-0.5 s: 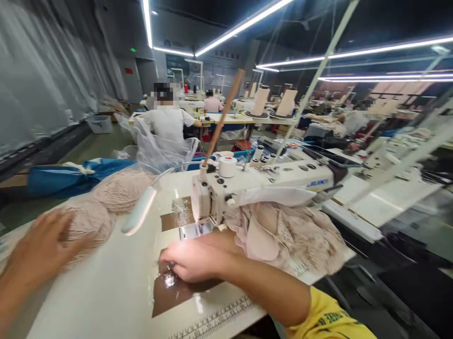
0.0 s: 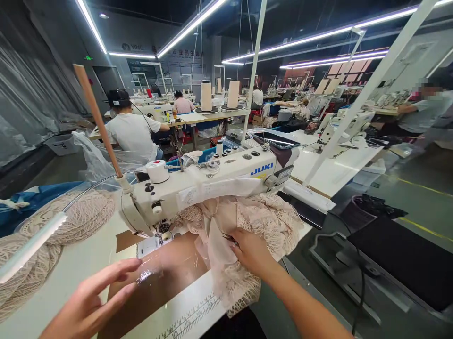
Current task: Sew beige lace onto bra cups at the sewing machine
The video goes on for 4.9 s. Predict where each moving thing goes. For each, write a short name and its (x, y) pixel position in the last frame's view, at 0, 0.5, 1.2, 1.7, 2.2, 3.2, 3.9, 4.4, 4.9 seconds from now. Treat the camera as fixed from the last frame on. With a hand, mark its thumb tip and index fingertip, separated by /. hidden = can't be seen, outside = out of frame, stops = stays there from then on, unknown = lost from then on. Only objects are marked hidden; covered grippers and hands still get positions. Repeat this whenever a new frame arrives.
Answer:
metal thread snips: (231, 239) (246, 231) hidden hidden hidden (182, 273) (208, 259) stops
beige bra cup with lace: (221, 243) (225, 253) (219, 288) hidden hidden (100, 310) (127, 306) outside outside
left hand: (129, 289)/(137, 267) (216, 226)/(215, 234) (215, 257)/(212, 265) unknown
right hand: (233, 243)/(230, 241) (239, 229)/(235, 236) (236, 230)/(226, 229) (234, 232)/(228, 230) (194, 264)/(189, 257) (178, 276)/(173, 273) (151, 322)/(160, 273) outside outside

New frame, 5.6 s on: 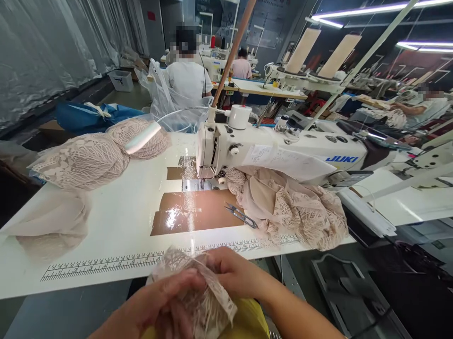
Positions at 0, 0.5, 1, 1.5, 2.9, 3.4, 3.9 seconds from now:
beige bra cup with lace: (195, 292) (199, 277) (196, 269) (194, 269) (197, 253) (186, 240) (196, 241)
left hand: (175, 338)/(182, 269) (187, 275)/(188, 275) (194, 258)/(186, 274) (191, 244)/(188, 264) (172, 220)/(177, 228) (193, 244)/(194, 221) unknown
right hand: (195, 284)/(202, 287) (208, 261)/(202, 228) (205, 256)/(201, 250) (202, 246)/(203, 247) (211, 232)/(215, 244) (201, 229)/(218, 244) (196, 241)/(202, 241)

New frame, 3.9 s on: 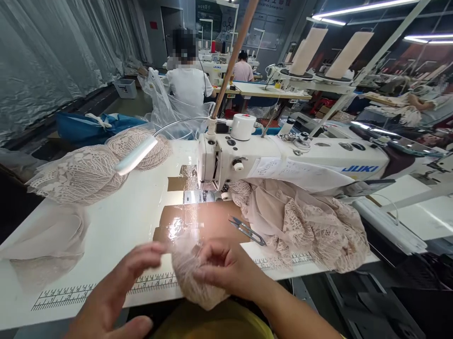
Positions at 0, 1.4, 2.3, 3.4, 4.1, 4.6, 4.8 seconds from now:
beige bra cup with lace: (197, 273) (175, 280) (176, 278) (177, 278) (180, 278) (183, 282) (183, 283)
right hand: (196, 274)/(204, 271) (187, 261)/(183, 264) (190, 249)/(184, 253) (189, 249)/(183, 250) (189, 244)/(191, 251) (191, 246)/(194, 255) (189, 251)/(188, 247)

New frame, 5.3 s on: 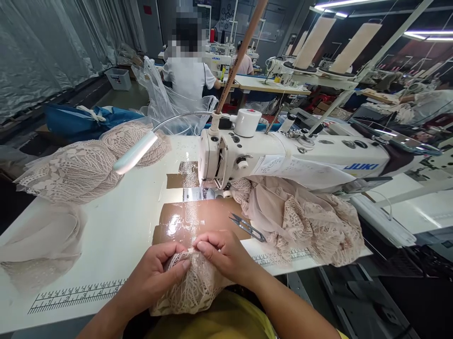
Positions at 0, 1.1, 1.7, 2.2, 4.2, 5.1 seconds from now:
beige bra cup with lace: (186, 284) (160, 201) (189, 203) (190, 201) (133, 231) (107, 230)
beige bra cup with lace: (42, 243) (42, 243) (42, 243) (42, 243) hidden (201, 256)
left hand: (191, 258)/(189, 267) (180, 201)/(175, 208) (209, 219)/(206, 231) (201, 205)/(208, 202) unknown
right hand: (197, 249)/(192, 255) (230, 211)/(224, 212) (218, 219)/(211, 220) (217, 209)/(206, 203) (172, 295)/(161, 263) (214, 275)/(204, 240)

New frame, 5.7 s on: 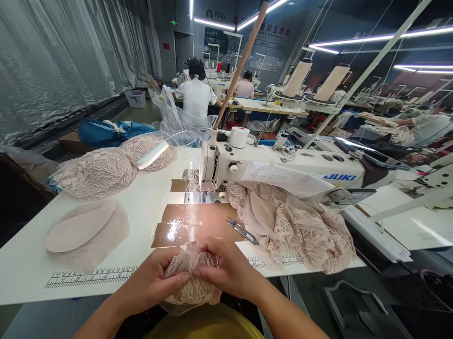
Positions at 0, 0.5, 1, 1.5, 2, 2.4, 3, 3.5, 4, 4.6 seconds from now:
beige bra cup with lace: (190, 278) (194, 274) (181, 253) (192, 251) (182, 278) (183, 271) (193, 256) (164, 199) (182, 206) (183, 200)
left hand: (191, 273)/(190, 279) (175, 281)/(179, 282) (189, 288)/(185, 280) (150, 276)/(154, 267) (185, 275)/(185, 276) (186, 250)/(186, 264) (196, 233)/(189, 247) (174, 198)/(171, 205) (205, 214)/(202, 224) (204, 204)/(203, 208)
right hand: (195, 275)/(197, 262) (216, 245)/(218, 253) (207, 241)/(210, 247) (210, 243)/(214, 248) (190, 258)/(192, 264) (191, 248)/(195, 254) (194, 232)/(195, 234) (219, 211)/(214, 213) (211, 217)/(206, 217) (211, 211)/(205, 205)

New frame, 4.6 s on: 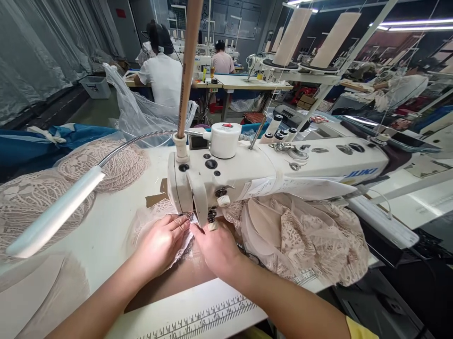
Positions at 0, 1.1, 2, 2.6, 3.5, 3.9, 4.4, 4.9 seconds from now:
beige bra cup with lace: (159, 235) (170, 288) (172, 273) (158, 259) (152, 262) (152, 263) (154, 260) (155, 254)
left hand: (189, 233)/(190, 235) (166, 287)/(189, 275) (181, 245)/(192, 225) (185, 259)/(184, 261) (189, 272)/(198, 261) (189, 272)/(200, 266) (185, 252)/(192, 243) (177, 246)/(191, 232)
right hand: (201, 234)/(192, 226) (204, 241)/(192, 241) (204, 235)/(195, 229) (208, 237)/(199, 236) (213, 275)/(198, 269) (215, 263)/(199, 260) (216, 268)/(205, 268) (212, 262)/(202, 263)

